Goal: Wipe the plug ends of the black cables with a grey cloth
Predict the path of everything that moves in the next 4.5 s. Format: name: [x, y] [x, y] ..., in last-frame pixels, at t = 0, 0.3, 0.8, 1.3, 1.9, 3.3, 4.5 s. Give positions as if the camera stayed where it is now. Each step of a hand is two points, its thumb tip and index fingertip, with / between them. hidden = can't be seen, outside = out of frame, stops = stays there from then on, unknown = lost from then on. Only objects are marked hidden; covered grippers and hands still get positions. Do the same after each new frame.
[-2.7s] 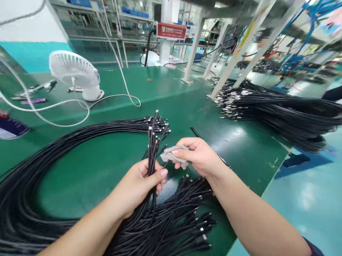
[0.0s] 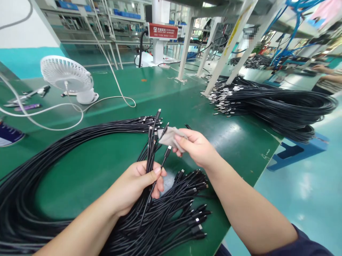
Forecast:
grey cloth: [171, 137] [166, 150] [179, 132] [165, 149] [174, 137] [170, 146] [165, 155]
left hand: [169, 167]/[165, 177] [168, 166]/[164, 176] [167, 166]/[164, 176] [172, 170]/[168, 171] [166, 166]/[164, 176] [170, 168]/[164, 181] [172, 176]/[159, 175]
right hand: [172, 136]/[172, 142] [159, 158]/[161, 159] [178, 131]/[176, 134] [161, 153]/[165, 159] [172, 141]/[175, 149] [169, 156]/[168, 156] [173, 163]/[169, 166]

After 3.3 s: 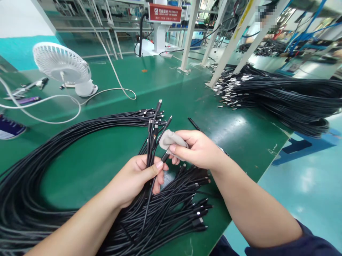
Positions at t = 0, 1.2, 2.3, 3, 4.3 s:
grey cloth: [171, 140] [166, 149] [186, 120] [179, 129] [178, 133]
left hand: [170, 163]/[164, 175] [173, 171]/[159, 169] [167, 158]/[168, 172] [165, 155]/[166, 169] [163, 155]/[164, 169]
right hand: [170, 150]/[169, 150] [174, 158]/[170, 160] [186, 115]/[183, 120] [188, 123]/[189, 125] [198, 135]/[186, 129]

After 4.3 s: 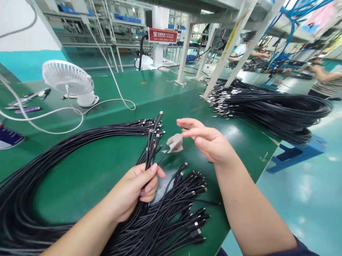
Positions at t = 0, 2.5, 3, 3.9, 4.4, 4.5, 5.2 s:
grey cloth: [175, 144] [181, 149] [179, 151] [184, 149] [184, 142] [188, 140] [197, 135]
right hand: [193, 146]/[182, 140] [175, 137]/[173, 138] [173, 138]/[169, 141] [181, 137]/[183, 142] [186, 132]/[183, 141] [191, 127]/[188, 137] [208, 117]/[199, 117]

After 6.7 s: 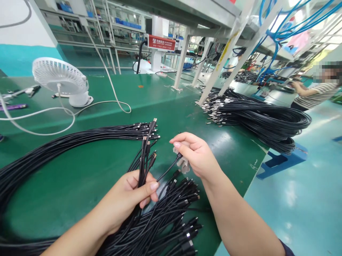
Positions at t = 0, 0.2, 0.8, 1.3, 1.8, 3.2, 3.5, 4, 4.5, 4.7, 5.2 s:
grey cloth: [182, 161] [183, 161] [185, 159] [187, 159] [175, 163] [181, 163] [183, 163] [177, 155] stops
left hand: [163, 182]/[154, 190] [163, 181]/[153, 189] [162, 180]/[151, 190] [161, 178]/[152, 188] [161, 177]/[152, 188] [159, 174]/[153, 184] [160, 173]/[152, 183] [158, 172]/[152, 178] stops
right hand: [173, 143]/[171, 144] [173, 143]/[176, 142] [178, 142]/[178, 140] [181, 143]/[181, 134] [181, 143]/[174, 157] [173, 148]/[170, 149] [176, 144]/[174, 147] [176, 140]/[175, 148] [175, 140]/[176, 149] [174, 139]/[176, 148] [176, 136]/[178, 145]

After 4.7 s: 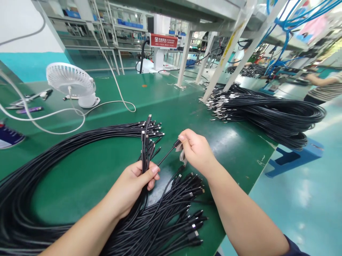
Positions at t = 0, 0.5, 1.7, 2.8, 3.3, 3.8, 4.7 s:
grey cloth: [182, 151] [182, 151] [188, 163] [186, 160] stops
bunch of black cables: [145, 169] [145, 169] [146, 172] [147, 171] [146, 172] [147, 173] [150, 175]
left hand: [164, 164]/[157, 173] [163, 164]/[157, 172] [164, 166]/[162, 177] [162, 166]/[161, 177] [165, 168]/[159, 177] [167, 169]/[160, 176] [170, 176]/[162, 180]
right hand: [178, 134]/[180, 143] [180, 131]/[182, 140] [173, 138]/[180, 148] [168, 151]/[176, 149] [168, 148]/[171, 149] [171, 149]/[171, 150] [172, 154]/[176, 154]

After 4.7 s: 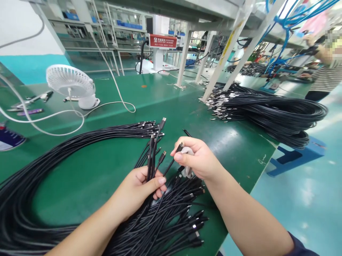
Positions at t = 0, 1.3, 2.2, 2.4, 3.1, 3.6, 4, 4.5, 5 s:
grey cloth: [186, 161] [192, 151] [192, 151] [187, 156] [185, 159] [185, 163] [183, 162] [186, 163] [191, 161]
bunch of black cables: [150, 176] [150, 176] [150, 175] [150, 175] [152, 176] [154, 177] [154, 178] [156, 180] [156, 181]
left hand: [170, 177]/[162, 181] [168, 174]/[164, 187] [168, 173]/[163, 185] [167, 173]/[161, 184] [169, 177]/[164, 189] [172, 177]/[165, 188] [173, 179]/[167, 189] stops
right hand: [172, 156]/[176, 156] [181, 136]/[178, 141] [182, 140]/[180, 143] [178, 142]/[173, 140] [175, 144]/[171, 146] [176, 144]/[173, 150] [172, 148]/[168, 146] [181, 140]/[178, 143] [183, 143]/[183, 149]

